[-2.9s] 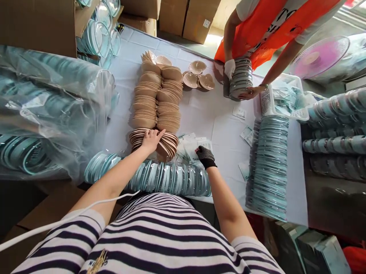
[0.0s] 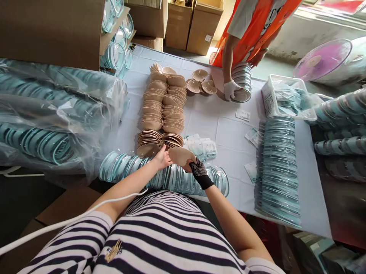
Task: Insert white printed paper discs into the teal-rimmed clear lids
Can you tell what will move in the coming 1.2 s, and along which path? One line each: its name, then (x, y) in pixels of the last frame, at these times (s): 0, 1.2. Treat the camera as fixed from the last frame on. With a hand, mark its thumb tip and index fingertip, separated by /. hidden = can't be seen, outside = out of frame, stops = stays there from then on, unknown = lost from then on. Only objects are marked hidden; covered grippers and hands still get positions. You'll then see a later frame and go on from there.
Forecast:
brown paper disc: (181, 156) (221, 198)
left hand: (165, 145)/(173, 151) (218, 193)/(218, 190)
right hand: (189, 160)/(185, 157) (224, 206)/(228, 199)

